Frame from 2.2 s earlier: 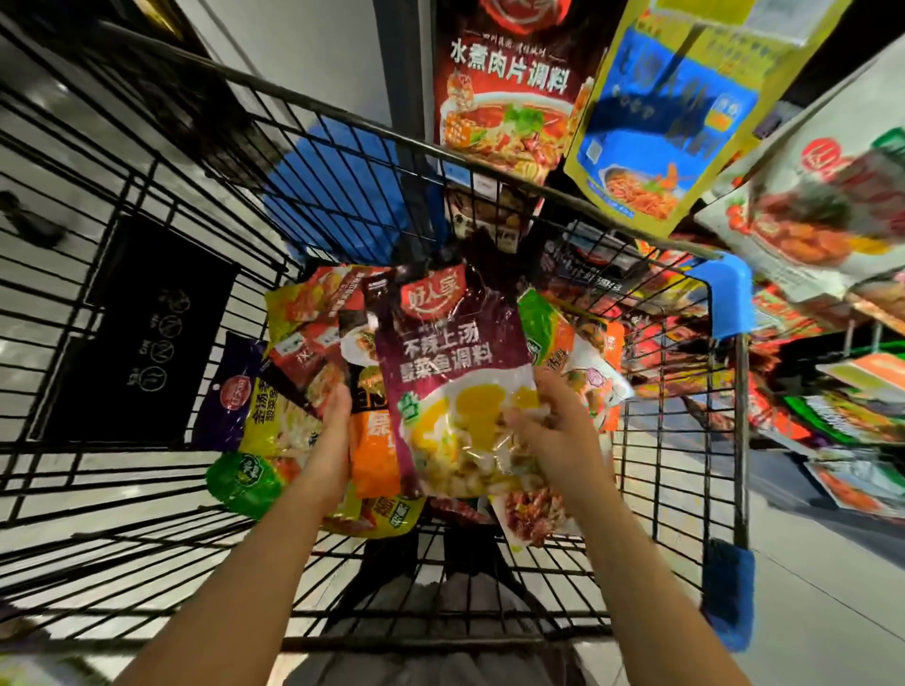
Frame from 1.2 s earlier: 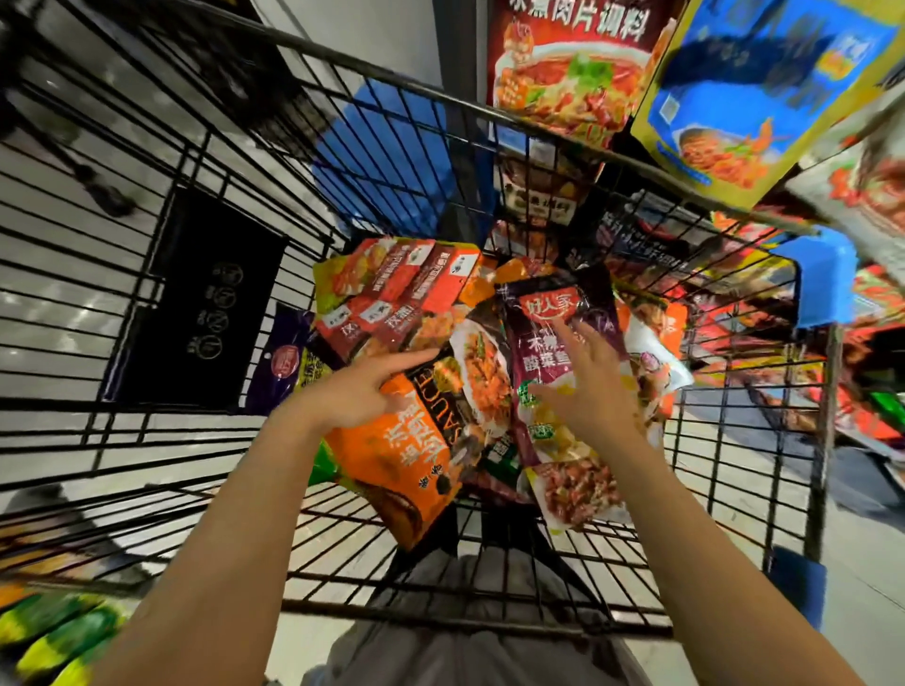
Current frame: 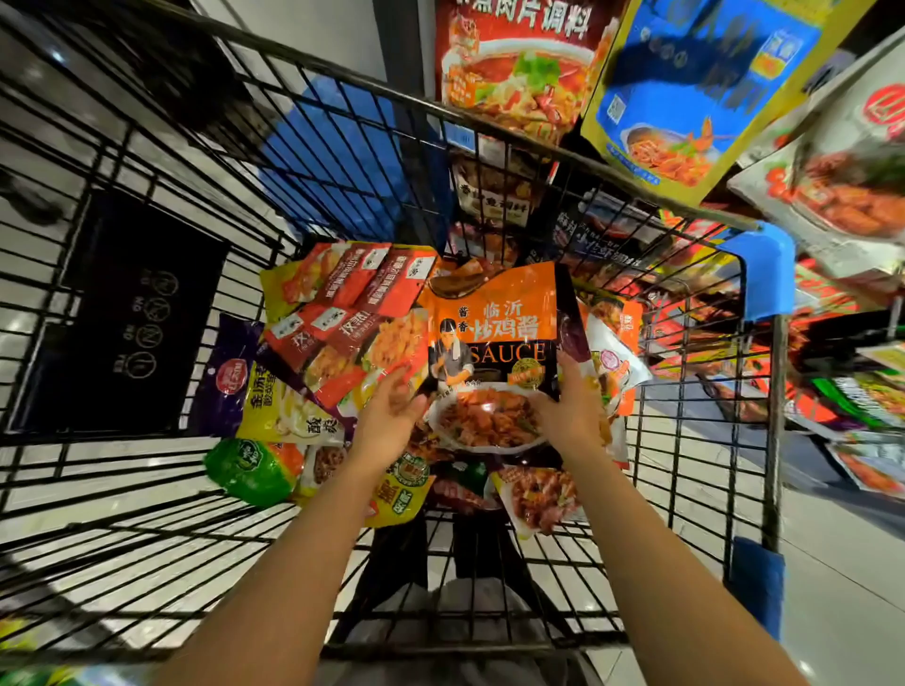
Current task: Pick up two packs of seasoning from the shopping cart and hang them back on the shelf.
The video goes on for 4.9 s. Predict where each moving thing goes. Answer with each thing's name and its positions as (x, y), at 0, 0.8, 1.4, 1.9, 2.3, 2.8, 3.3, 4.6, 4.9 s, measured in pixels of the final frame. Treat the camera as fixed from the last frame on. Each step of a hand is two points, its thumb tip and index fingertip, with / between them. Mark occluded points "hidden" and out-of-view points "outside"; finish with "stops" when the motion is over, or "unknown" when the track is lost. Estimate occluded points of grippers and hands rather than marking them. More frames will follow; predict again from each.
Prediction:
purple pickled fish seasoning packet: (573, 332) (530, 367) (546, 360) (433, 364) (419, 394) (419, 392) (404, 387) (450, 398) (635, 388)
orange chicken sauce packet: (492, 361) (405, 384) (414, 379) (361, 403) (348, 323) (343, 323) (359, 317) (451, 221) outside
green and white fish seasoning packet: (612, 361) (612, 361) (612, 361) (612, 361) (558, 340) (562, 346) (451, 364) (634, 487) outside
left hand: (424, 395)/(406, 369) (383, 400)/(342, 334) (387, 392)/(349, 352) (359, 357)/(381, 366) (400, 413)/(352, 366) (398, 409)/(351, 358) (400, 387)/(363, 347) (523, 470)/(462, 308) (623, 425)/(610, 213)
right hand: (532, 388)/(558, 348) (540, 396)/(597, 359) (587, 409)/(595, 332) (475, 400)/(501, 335) (501, 391)/(529, 346) (555, 399)/(551, 346) (439, 366)/(456, 343) (679, 562)/(825, 438) unknown

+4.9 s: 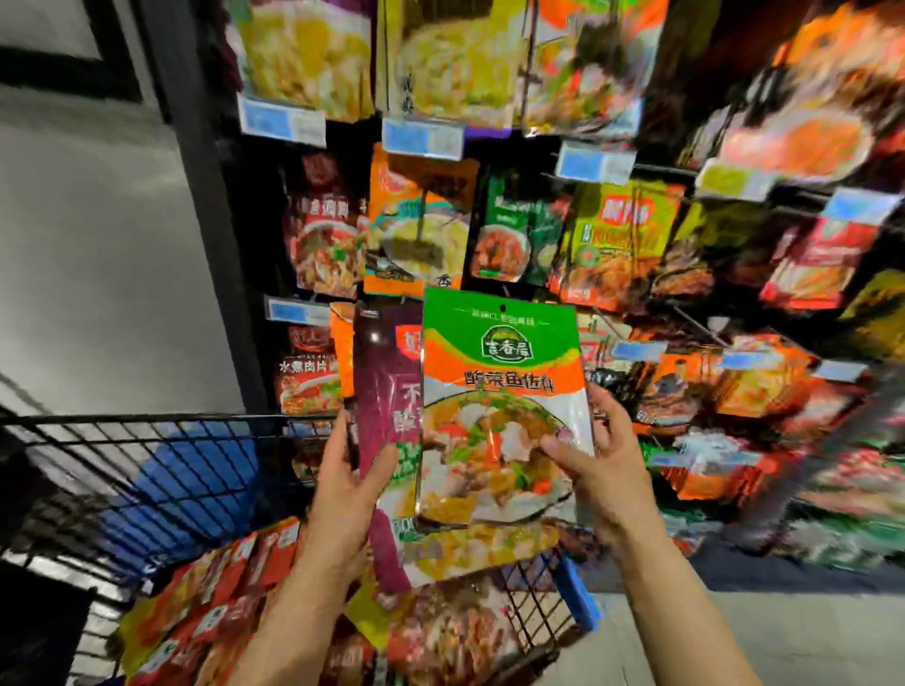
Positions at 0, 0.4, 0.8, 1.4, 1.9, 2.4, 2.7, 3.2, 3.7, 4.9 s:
purple pickled fish seasoning packet: (399, 446) (512, 289) (588, 115) (584, 87) (553, 102) (500, 121) (547, 108) (570, 126) outside outside
orange chicken sauce packet: (344, 354) (403, 191) (436, 34) (441, 10) (413, 29) (355, 46) (389, 39) (405, 94) (206, 155) (51, 137)
green and white fish seasoning packet: (502, 410) (609, 239) (656, 24) outside (637, 1) (604, 26) (591, 19) stops
left hand: (395, 449)/(367, 402) (479, 286)/(421, 245) (508, 131)/(467, 91) (508, 105)/(468, 67) (481, 119)/(440, 80) (431, 140)/(381, 97) (463, 138)/(430, 98) (452, 149)/(425, 117) (151, 144)/(17, 125) outside
right hand: (531, 442)/(577, 387) (658, 282)/(713, 217) (707, 67)/(762, 9) (712, 21)/outside (693, 19)/outside (622, 53)/(676, 19) (626, 64)/(653, 33) (565, 184)/(590, 92) (376, 32)/outside (284, 27)/outside

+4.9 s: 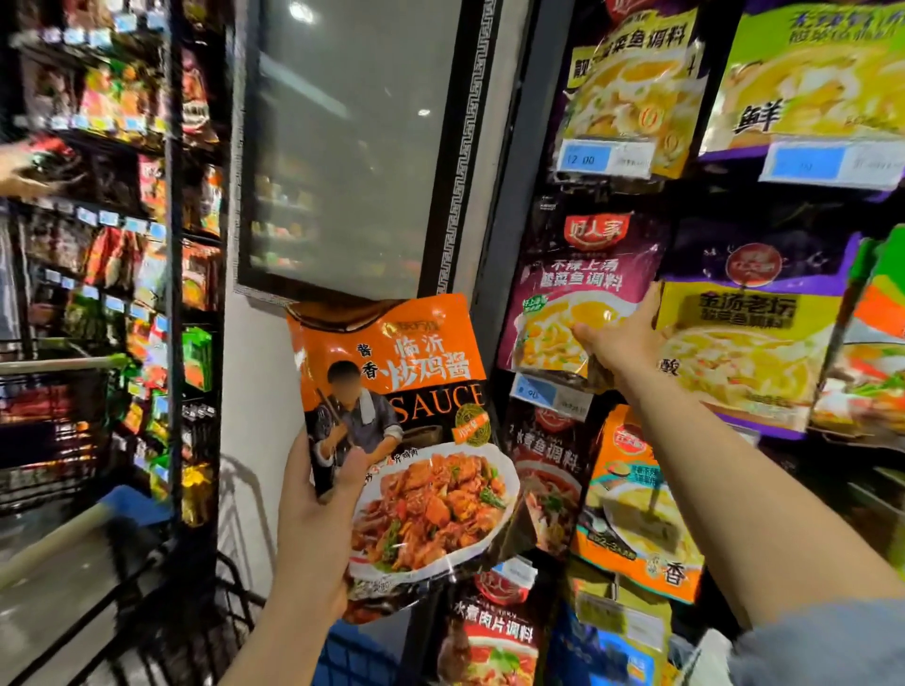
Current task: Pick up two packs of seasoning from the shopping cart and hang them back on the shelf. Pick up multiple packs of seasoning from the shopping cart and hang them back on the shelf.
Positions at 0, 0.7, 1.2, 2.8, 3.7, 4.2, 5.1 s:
purple pickled fish seasoning packet: (583, 297) (719, 327) hidden hidden hidden hidden hidden
orange chicken sauce packet: (407, 446) outside outside outside hidden hidden hidden
left hand: (361, 444)/(339, 401) outside/(834, 511) outside outside outside outside outside
right hand: (571, 324)/(654, 289) outside outside outside outside outside outside

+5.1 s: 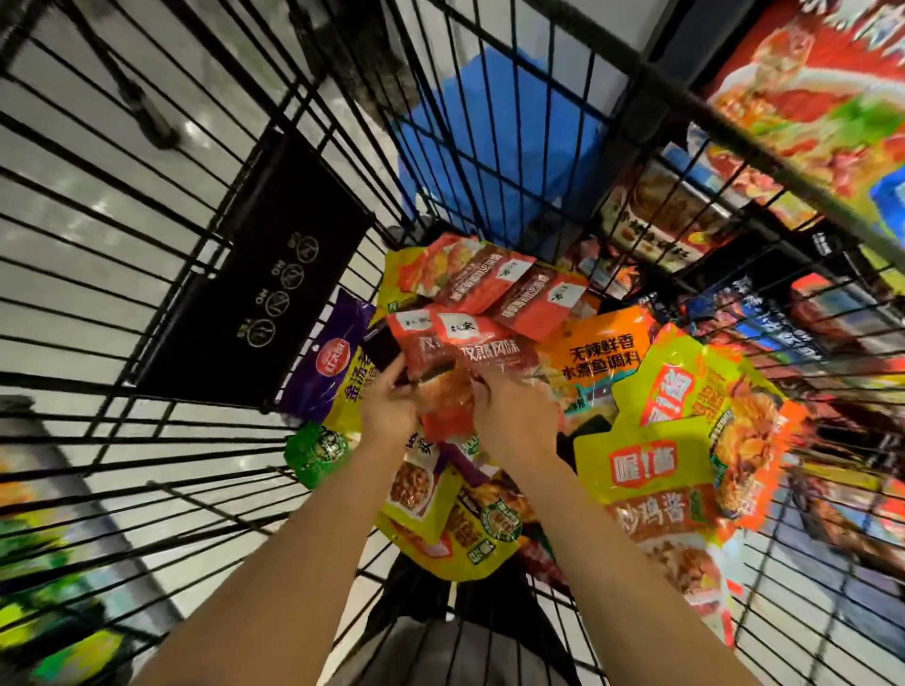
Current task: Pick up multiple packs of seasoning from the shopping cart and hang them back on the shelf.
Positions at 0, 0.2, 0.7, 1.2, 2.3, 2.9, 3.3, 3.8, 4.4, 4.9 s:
red New Orleans marinade packet: (470, 274) (470, 274) (471, 277) (476, 279) (590, 371) (621, 369) (636, 411) (519, 415) (661, 501) hidden
red New Orleans marinade packet: (537, 304) (537, 304) (537, 304) (537, 304) (693, 390) (710, 381) (657, 492) (520, 505) (859, 395) hidden
red cumin marinade packet: (474, 371) (462, 385) (440, 392) (437, 391) (470, 402) (478, 403) (500, 410) hidden hidden hidden
red cumin marinade packet: (416, 347) (396, 353) (425, 316) (374, 348) hidden hidden hidden hidden hidden hidden
left hand: (426, 397)/(407, 361) (419, 374)/(409, 375) (399, 394)/(387, 370) (386, 391)/(379, 365) (425, 387)/(430, 357) (449, 395)/(432, 358) (461, 378)/(463, 361) (518, 439)/(478, 363) (673, 547)/(605, 397) outside
right hand: (479, 382)/(477, 366) (446, 419)/(439, 382) (492, 324)/(480, 294) (493, 322)/(478, 294) (599, 413)/(634, 370) (661, 402)/(741, 394) (686, 423)/(709, 394) (526, 441)/(609, 399) (635, 608)/(780, 528) unknown

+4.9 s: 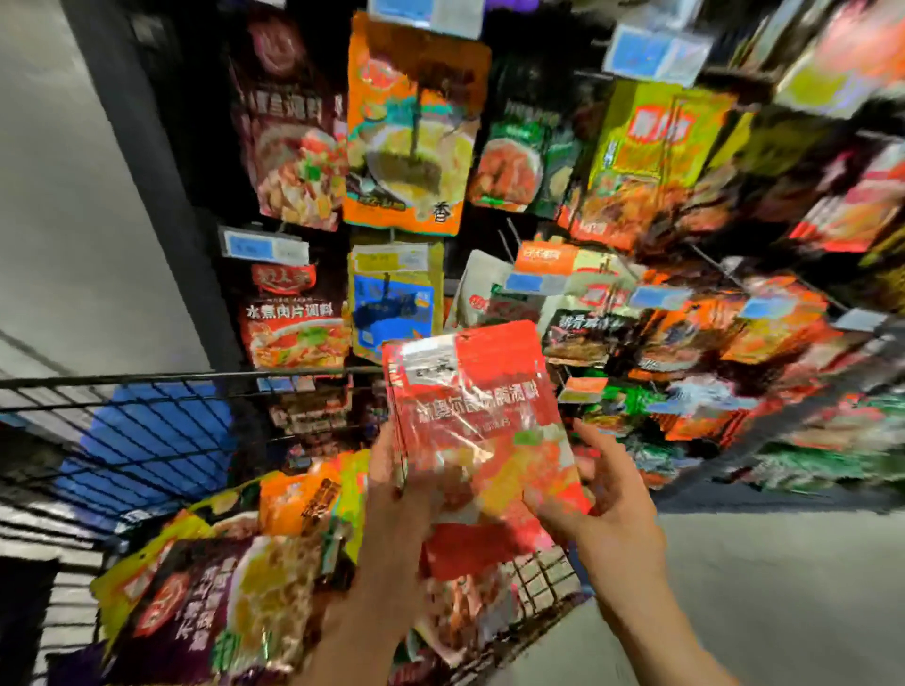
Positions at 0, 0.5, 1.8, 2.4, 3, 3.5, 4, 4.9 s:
red New Orleans marinade packet: (481, 431) (899, 408) outside outside outside outside outside hidden
red New Orleans marinade packet: (488, 545) (899, 512) outside outside outside outside outside outside
left hand: (457, 459)/(422, 430) (808, 420)/(739, 375) outside outside outside/(894, 285) outside/(877, 293) outside outside
right hand: (514, 492)/(562, 421) outside outside outside outside outside outside outside

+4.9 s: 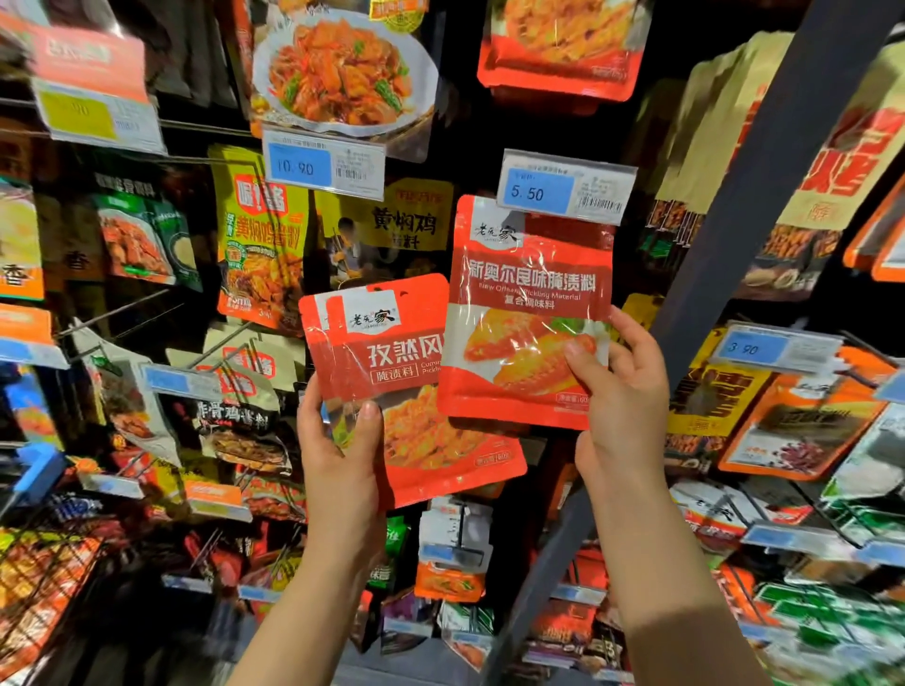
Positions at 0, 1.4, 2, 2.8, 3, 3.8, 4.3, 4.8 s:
red New Orleans marinade packet: (526, 314) (514, 279) (526, 238) stops
red cumin marinade packet: (413, 392) (364, 391) (449, 366) outside outside outside outside outside
red cumin marinade packet: (311, 318) (251, 343) (320, 316) (345, 101) (335, 97) (332, 90) (343, 61) outside
left hand: (365, 402)/(325, 367) (306, 405)/(257, 369) (388, 383)/(317, 335) (300, 130)/(231, 70) (293, 127)/(221, 67) (285, 114)/(211, 53) (297, 94)/(221, 23) outside
right hand: (564, 342)/(603, 308) (558, 297)/(579, 264) (474, 396)/(526, 310) outside outside outside outside (532, 17)/outside

